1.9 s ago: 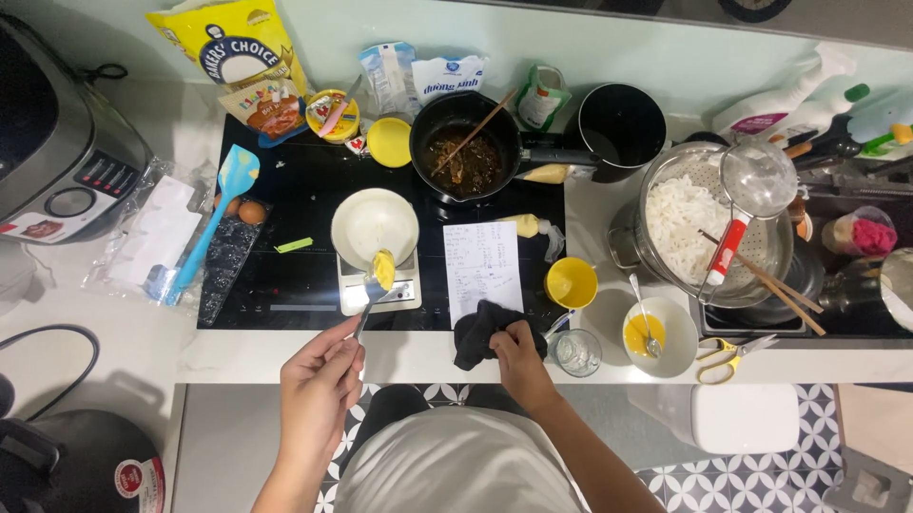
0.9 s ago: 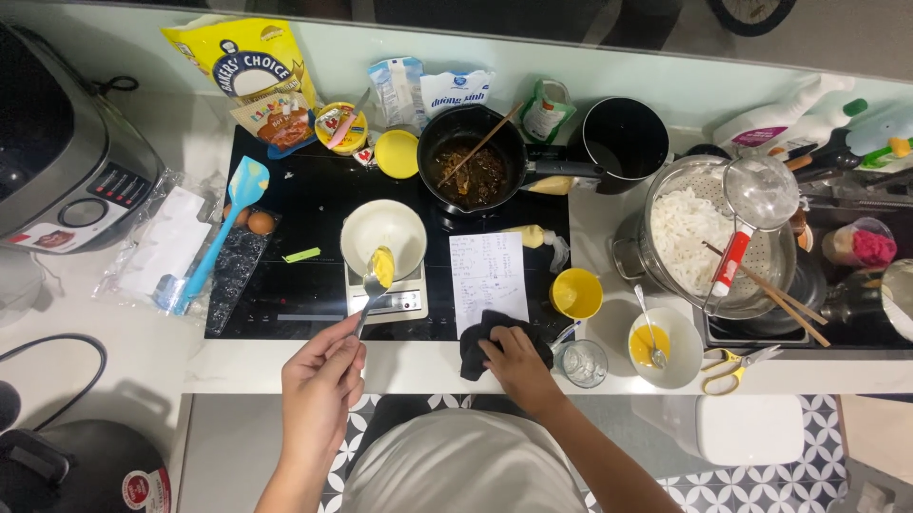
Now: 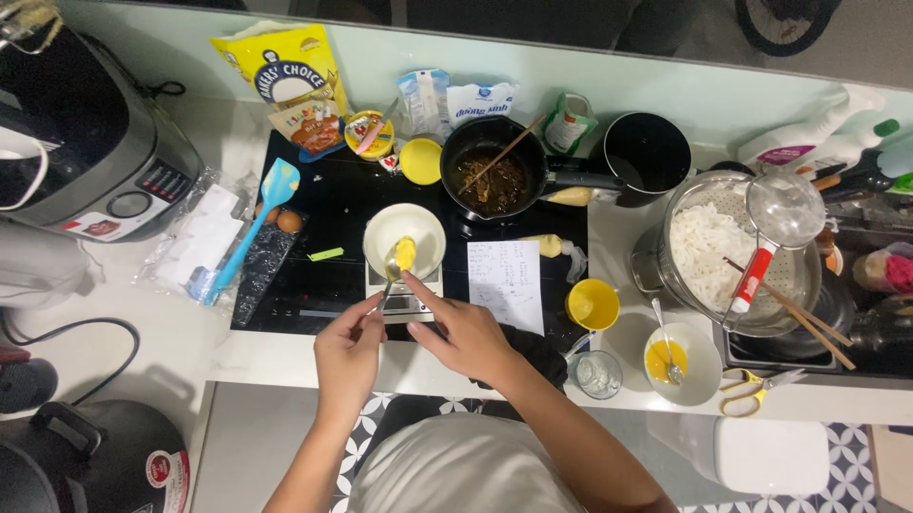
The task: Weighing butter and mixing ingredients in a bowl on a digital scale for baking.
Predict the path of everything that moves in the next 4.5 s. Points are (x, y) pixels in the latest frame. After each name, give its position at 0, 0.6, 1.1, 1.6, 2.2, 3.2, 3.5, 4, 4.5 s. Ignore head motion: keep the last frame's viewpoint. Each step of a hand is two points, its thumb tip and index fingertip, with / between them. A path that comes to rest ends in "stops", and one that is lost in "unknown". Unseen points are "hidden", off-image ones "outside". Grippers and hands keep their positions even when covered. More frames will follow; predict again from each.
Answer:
metal spoon: (389, 281) (374, 281) (395, 238) (372, 232) (490, 293) (568, 340) (567, 337) (537, 322) (541, 372)
open yellow plastic tub: (592, 305) (592, 305) (592, 305) (592, 305) (573, 306) (589, 335) (582, 335) (571, 326) (563, 333)
large chunk of butter: (405, 254) (409, 234) (397, 262) stops
left hand: (376, 316)/(382, 297) (357, 323)/(364, 303) (370, 295)/(382, 253) (355, 279)/(359, 252) (450, 340)/(462, 313) (517, 437)/(549, 369) (502, 426)/(539, 363) (479, 383)/(515, 346) (461, 422)/(499, 353)
right hand: (415, 330)/(409, 274) (421, 284)/(394, 242) (443, 280)/(428, 246) (574, 333)/(600, 267) (552, 337)/(606, 252) (559, 361)/(641, 279) (569, 374)/(606, 287) (571, 370)/(583, 275) (574, 383)/(565, 279)

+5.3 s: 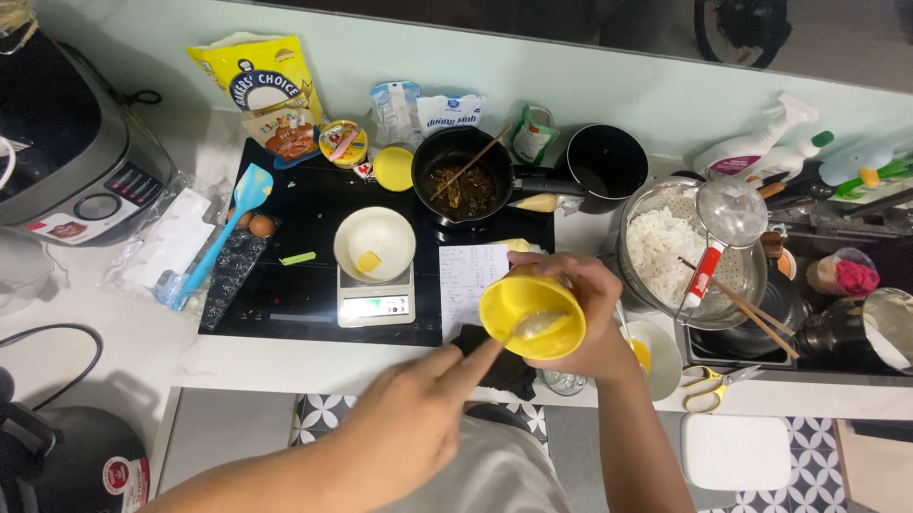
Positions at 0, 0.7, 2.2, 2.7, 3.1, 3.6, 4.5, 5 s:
metal spoon: (516, 333) (496, 318) (365, 276) (340, 284) (355, 259) (363, 236) (690, 457) (741, 443)
open yellow plastic tub: (532, 316) (534, 293) (525, 304) (525, 304) (525, 304) (525, 304) outside outside
white trash bin lid: (736, 452) (736, 452) (736, 452) (736, 452) (736, 452) (736, 452) (736, 452) (763, 441)
small piece of butter: hidden hidden (391, 255) (375, 248) (374, 242) (389, 257) stops
left hand: (447, 428)/(485, 348) (455, 357)/(480, 322) (346, 314)/(355, 293) (316, 315)/(328, 300) (326, 317)/(340, 270) (343, 291)/(353, 258) (659, 464)/(632, 455) (705, 439)/(707, 437)
right hand: (506, 347)/(567, 268) (509, 317)/(548, 259) (451, 306)/(454, 261) (388, 283)/(358, 251) (397, 270)/(385, 254) (503, 292)/(516, 233) (887, 440)/outside outside

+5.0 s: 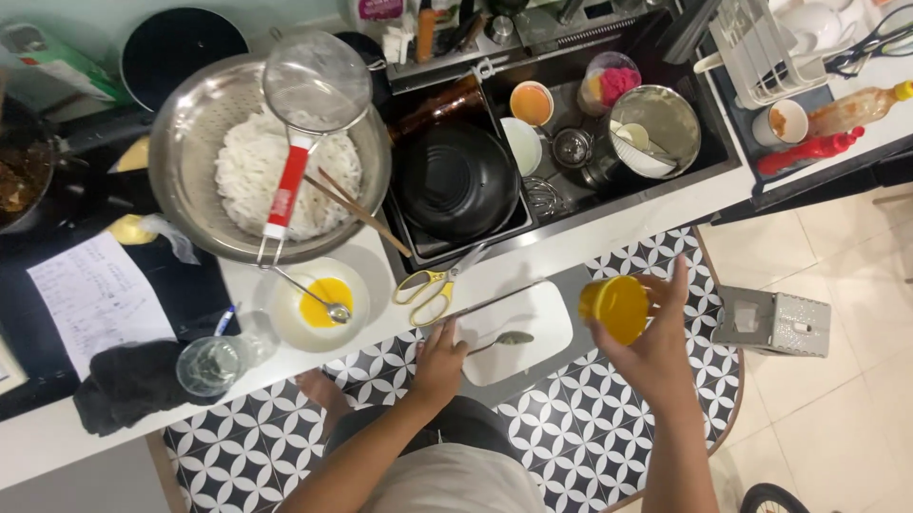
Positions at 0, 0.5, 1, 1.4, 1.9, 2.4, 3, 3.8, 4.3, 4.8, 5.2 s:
metal spoon: (494, 343) (498, 375) (403, 376) (27, 491) outside hidden hidden hidden outside outside outside
black cloth: (131, 385) (131, 385) (131, 385) (131, 385) (155, 395) (189, 388) (202, 386) stops
open yellow plastic tub: (615, 308) (509, 313) (501, 318) hidden hidden hidden hidden hidden hidden hidden hidden
white trash bin lid: (514, 332) (519, 380) (523, 369) (479, 355) stops
left hand: (456, 356)/(459, 352) (480, 389)/(482, 382) (396, 404)/(381, 414) (80, 501)/outside outside outside outside outside outside outside outside
right hand: (590, 323)/(680, 257) (498, 328)/(541, 278) (545, 339)/(569, 328) (195, 484)/(161, 447) (156, 426)/(149, 405) (173, 423)/(180, 405) outside outside outside outside outside

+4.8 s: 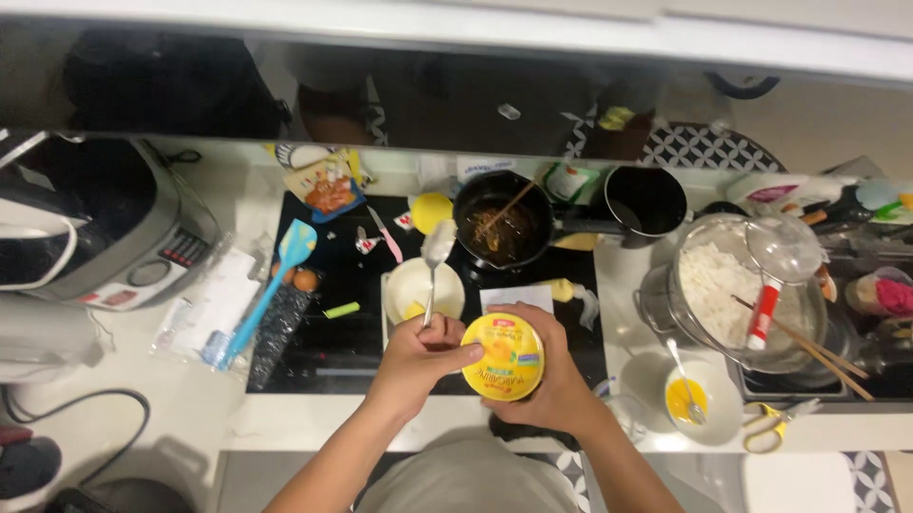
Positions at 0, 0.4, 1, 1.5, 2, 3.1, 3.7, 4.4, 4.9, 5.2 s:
metal spoon: (434, 271) (469, 296) (513, 330) (607, 383) (692, 392) (526, 348) (424, 304) (423, 318) (494, 314) (490, 307)
yellow margarine tub with printed lid: (501, 356) (542, 389) (656, 393) (821, 390) (863, 414) outside outside outside (640, 380) (626, 384)
left hand: (471, 348)/(435, 349) (506, 375)/(463, 382) (521, 374)/(488, 394) (580, 396)/(576, 392) (652, 395)/(655, 388) (534, 403)/(531, 408) (414, 335)/(407, 330) (459, 370)/(432, 388) (574, 395)/(523, 394) (560, 380)/(517, 385)
right hand: (486, 403)/(518, 311) (533, 434)/(546, 343) (634, 437)/(666, 358) (835, 439)/(816, 349) (875, 467)/(856, 372) outside outside outside/(780, 420) (589, 433)/(684, 338) (578, 431)/(667, 346)

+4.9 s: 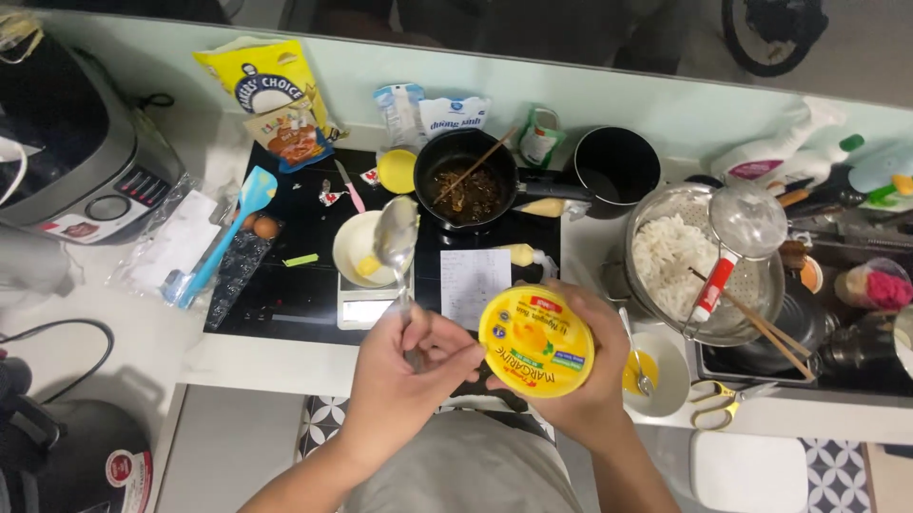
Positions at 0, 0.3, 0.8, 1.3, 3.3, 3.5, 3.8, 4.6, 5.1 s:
metal spoon: (399, 265) (398, 258) (395, 249) (419, 254) (389, 273) (372, 271) (331, 267) (356, 233) (473, 292)
yellow margarine tub with printed lid: (536, 341) (525, 345) (505, 356) (501, 353) hidden (612, 432) (492, 344) (516, 317) (552, 285)
left hand: (472, 351)/(420, 345) (462, 336)/(417, 337) (465, 332)/(419, 326) (465, 319)/(426, 320) (438, 360)/(406, 342) (424, 360)/(391, 346) (444, 361)/(381, 333) (404, 292)/(388, 294) (478, 364)/(460, 355)
right hand: (484, 389)/(577, 301) (480, 387)/(564, 308) (474, 373)/(527, 327) (473, 382)/(509, 320) unknown

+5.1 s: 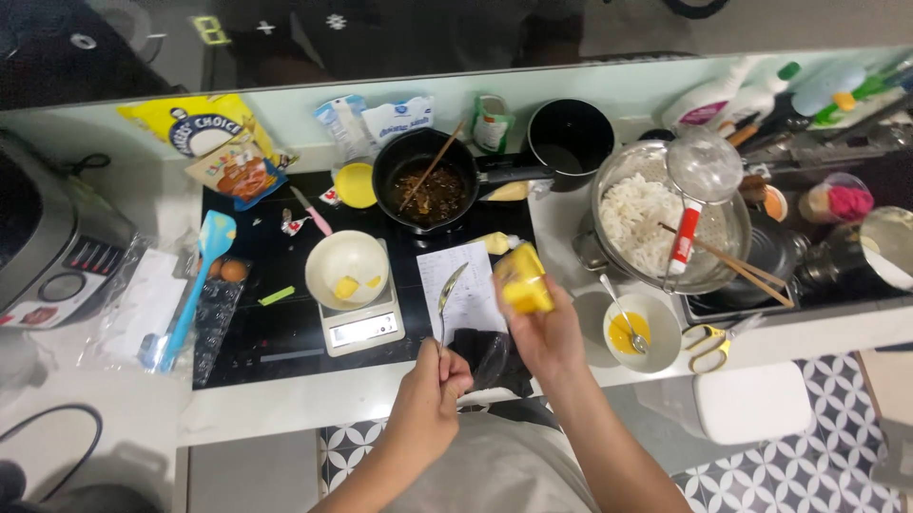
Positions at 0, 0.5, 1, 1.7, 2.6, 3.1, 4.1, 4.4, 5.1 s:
metal spoon: (442, 306) (429, 277) (661, 319) (793, 369) (768, 367) (829, 322) outside (910, 375) (821, 381)
yellow margarine tub with printed lid: (522, 279) (569, 332) (725, 399) (807, 380) (844, 444) (879, 397) outside outside (875, 407)
left hand: (462, 377)/(442, 373) (471, 345)/(435, 346) (684, 392)/(653, 379) (806, 414)/(793, 405) (740, 386)/(741, 378) (874, 394)/(843, 373) outside outside (807, 392)/(807, 389)
right hand: (545, 276)/(519, 265) (576, 345)/(571, 289) (705, 406)/(712, 358) (822, 377)/(797, 367) (841, 452)/(820, 412) (884, 391)/(864, 376) outside/(895, 358) outside/(895, 351) (874, 395)/(865, 376)

